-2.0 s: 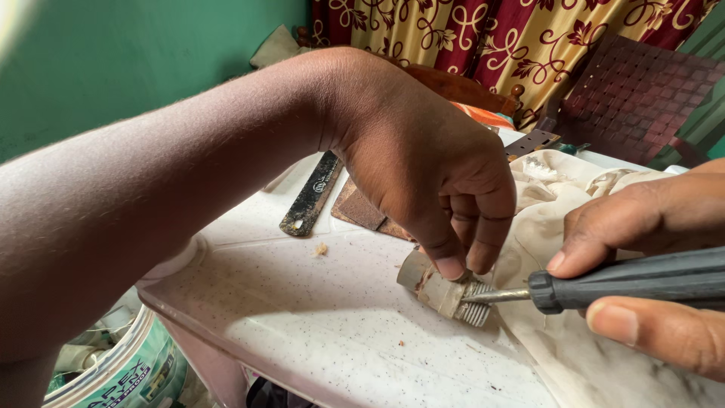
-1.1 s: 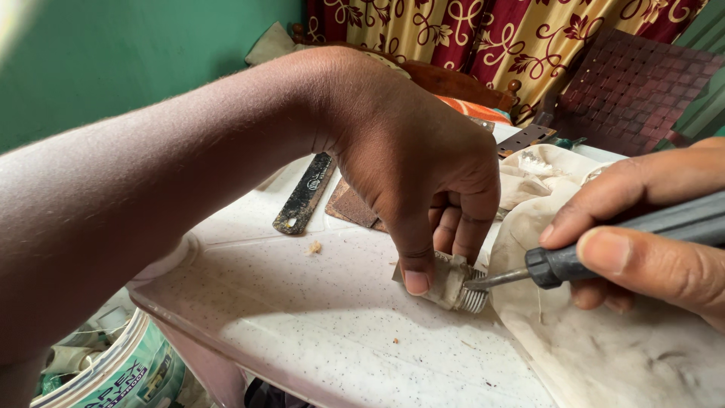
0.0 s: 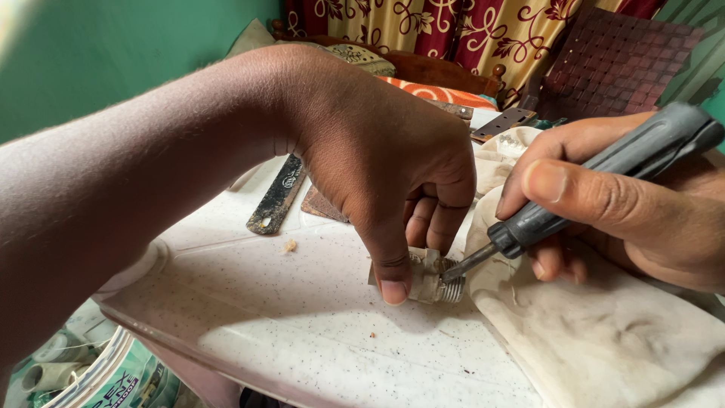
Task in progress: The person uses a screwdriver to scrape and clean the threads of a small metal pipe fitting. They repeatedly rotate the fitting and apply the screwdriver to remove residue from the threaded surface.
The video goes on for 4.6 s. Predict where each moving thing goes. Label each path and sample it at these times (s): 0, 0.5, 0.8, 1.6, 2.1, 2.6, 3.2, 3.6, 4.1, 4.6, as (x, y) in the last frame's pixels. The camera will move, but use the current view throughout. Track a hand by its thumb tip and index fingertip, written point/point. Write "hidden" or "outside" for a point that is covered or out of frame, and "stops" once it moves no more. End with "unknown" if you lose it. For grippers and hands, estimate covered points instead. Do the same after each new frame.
black-handled screwdriver: (583, 190) (622, 196) (550, 234) (487, 283) stops
left hand: (389, 305)/(422, 258) (393, 305)/(420, 259) (400, 306)/(420, 264) (394, 297)/(413, 256) (404, 304)/(399, 262) (406, 301)/(397, 260) (399, 296)/(396, 252) (399, 298)/(398, 252) (402, 307)/(407, 262) (387, 310)/(418, 258)
right hand: (543, 174)/(524, 198) (546, 170)/(587, 193) (502, 234)/(546, 183) (463, 279)/(465, 175) (469, 275)/(507, 198) (447, 267)/(535, 225) (490, 248)/(485, 209) (456, 288)/(454, 255) (483, 246)/(495, 228) (474, 286)/(467, 249)

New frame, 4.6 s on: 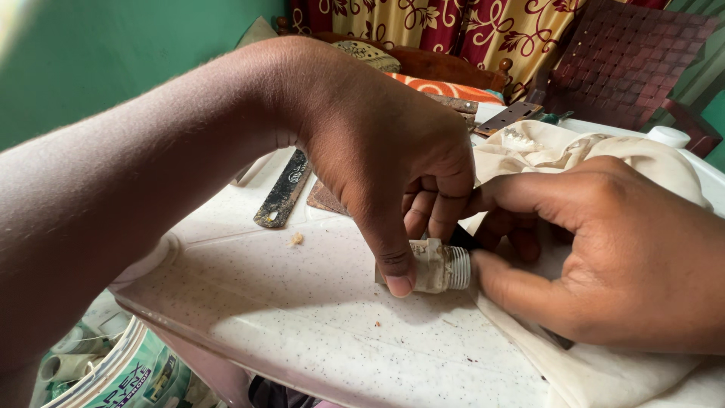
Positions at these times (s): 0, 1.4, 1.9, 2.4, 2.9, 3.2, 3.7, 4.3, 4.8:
small threaded pipe fitting: (426, 266) (418, 275) (415, 275) (418, 283) (416, 287) (417, 287) (416, 284) (416, 280) (423, 278)
black-handled screwdriver: (467, 240) (595, 226) (593, 259) (594, 259) (580, 257) (579, 253) (585, 254) (593, 251) (545, 274)
left hand: (394, 301)/(425, 251) (398, 278)/(427, 258) (390, 284)/(405, 258) (378, 299)/(396, 253) (379, 307)/(391, 269) (379, 306)/(386, 273) (381, 309)/(388, 272) (387, 308)/(371, 274) (391, 298)/(367, 262)
right hand: (482, 278)/(474, 242) (594, 243)/(600, 188) (604, 289)/(582, 238) (600, 282)/(571, 240) (592, 286)/(557, 248) (582, 286)/(553, 244) (602, 281)/(568, 242) (585, 272)/(586, 225) (487, 282)/(457, 247)

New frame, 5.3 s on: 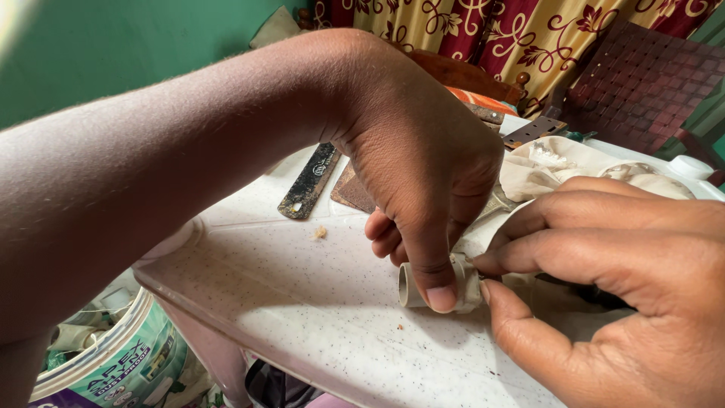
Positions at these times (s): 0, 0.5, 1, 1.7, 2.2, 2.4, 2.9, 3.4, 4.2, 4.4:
small threaded pipe fitting: (451, 283) (450, 283) (451, 279) (452, 275) (468, 261) (479, 243) (474, 232) (476, 228) (510, 188) (509, 183)
left hand: (433, 316)/(395, 264) (438, 316)/(389, 264) (437, 302)/(392, 264) (438, 301)/(389, 269) (456, 294)/(398, 264) (466, 309)/(423, 252) (452, 282)/(432, 242) (457, 271)/(449, 257) (490, 228)/(497, 174) (496, 216)/(502, 175)
right hand: (497, 289)/(495, 264) (490, 279)/(498, 261) (488, 276)/(501, 257) (499, 301)/(491, 263) (510, 281)/(510, 237) (518, 253)/(517, 215) (535, 252)/(537, 216) (568, 232)/(558, 215) (588, 180)/(564, 168) (604, 171)/(574, 159)

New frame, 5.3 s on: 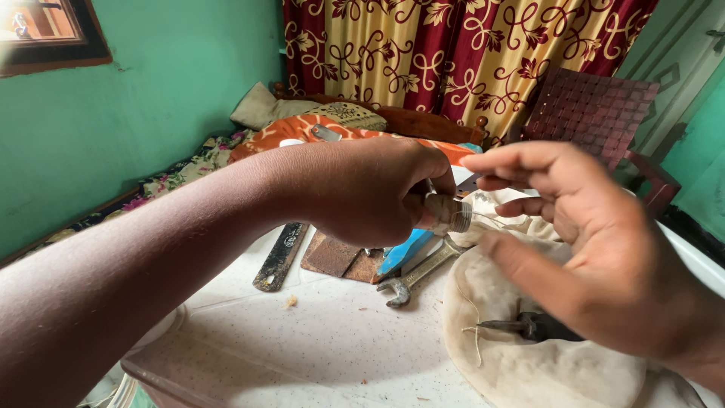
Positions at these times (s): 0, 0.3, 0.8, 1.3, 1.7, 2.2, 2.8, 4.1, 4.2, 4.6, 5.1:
small threaded pipe fitting: (442, 213) (440, 214) (439, 211) (439, 209) (443, 195) (442, 167) (455, 169) (451, 169) (446, 168) (452, 168) (456, 170)
left hand: (426, 222)/(434, 218) (417, 220)/(427, 219) (409, 218)/(431, 215) (432, 235)/(437, 211) (449, 210)/(446, 190) (449, 134)/(430, 176) (461, 127)/(448, 167) (448, 176)/(448, 157) (445, 180)/(448, 153) (447, 192)/(464, 149) (463, 181)/(460, 162)
right hand: (489, 245)/(482, 169) (472, 239)/(470, 212) (472, 236)/(470, 214) (475, 248)/(466, 216) (476, 235)/(476, 223) (476, 253)/(474, 243) (498, 211)/(499, 201) (556, 166)/(557, 155) (545, 198)/(532, 172) (478, 208)/(483, 159) (493, 206)/(495, 170)

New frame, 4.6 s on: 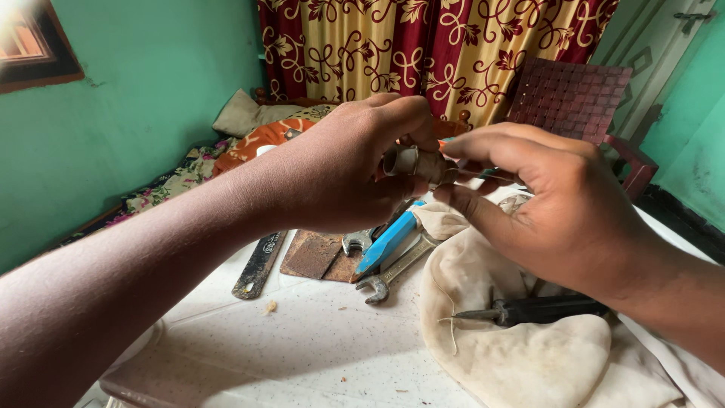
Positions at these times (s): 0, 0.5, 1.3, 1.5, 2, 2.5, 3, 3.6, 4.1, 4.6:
small threaded pipe fitting: (419, 163) (422, 165) (438, 169) (440, 172) (440, 162) (434, 148) (433, 140) (436, 145) (441, 139) (439, 170)
left hand: (415, 187)/(429, 144) (429, 175)/(426, 157) (438, 165)/(415, 157) (442, 159)/(417, 156) (442, 125)/(427, 165) (429, 110)/(436, 141) (425, 103)/(424, 128) (428, 105)/(433, 133) (435, 142)/(415, 170) (443, 131)/(439, 145)
right hand: (445, 201)/(447, 153) (459, 198)/(458, 163) (464, 207)/(477, 190) (461, 216)/(483, 196) (473, 208)/(504, 206) (478, 210)/(509, 222) (495, 213)/(522, 213) (460, 183)/(452, 171) (464, 176)/(474, 157) (471, 169)/(461, 158)

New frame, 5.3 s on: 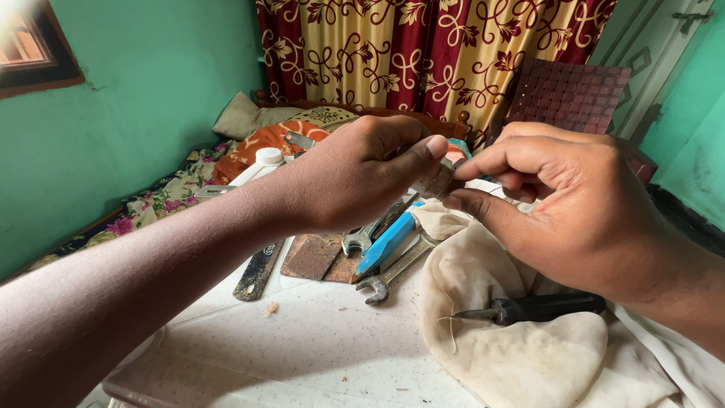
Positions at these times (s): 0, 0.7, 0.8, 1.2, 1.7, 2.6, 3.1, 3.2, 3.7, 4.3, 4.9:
small threaded pipe fitting: (435, 179) (437, 173) (438, 173) (437, 163) (433, 162) (426, 171) (423, 159) (427, 159) (428, 151) (414, 134) (419, 127)
left hand: (440, 145)/(430, 169) (433, 132)/(418, 186) (437, 126)/(416, 191) (453, 118)/(441, 166) (439, 115)/(424, 176) (434, 181)/(424, 161) (440, 151)/(446, 142) (435, 151)/(439, 144) (427, 134)/(424, 150) (400, 94)/(414, 147) (409, 83)/(417, 151)
right hand: (459, 210)/(459, 183) (491, 184)/(479, 175) (496, 184)/(477, 176) (483, 190)/(474, 177) (446, 196)/(461, 146) (447, 164)/(444, 158) (452, 187)/(452, 159) (454, 185)/(457, 160) (461, 184)/(466, 168) (459, 181)/(466, 163) (435, 180)/(461, 138)

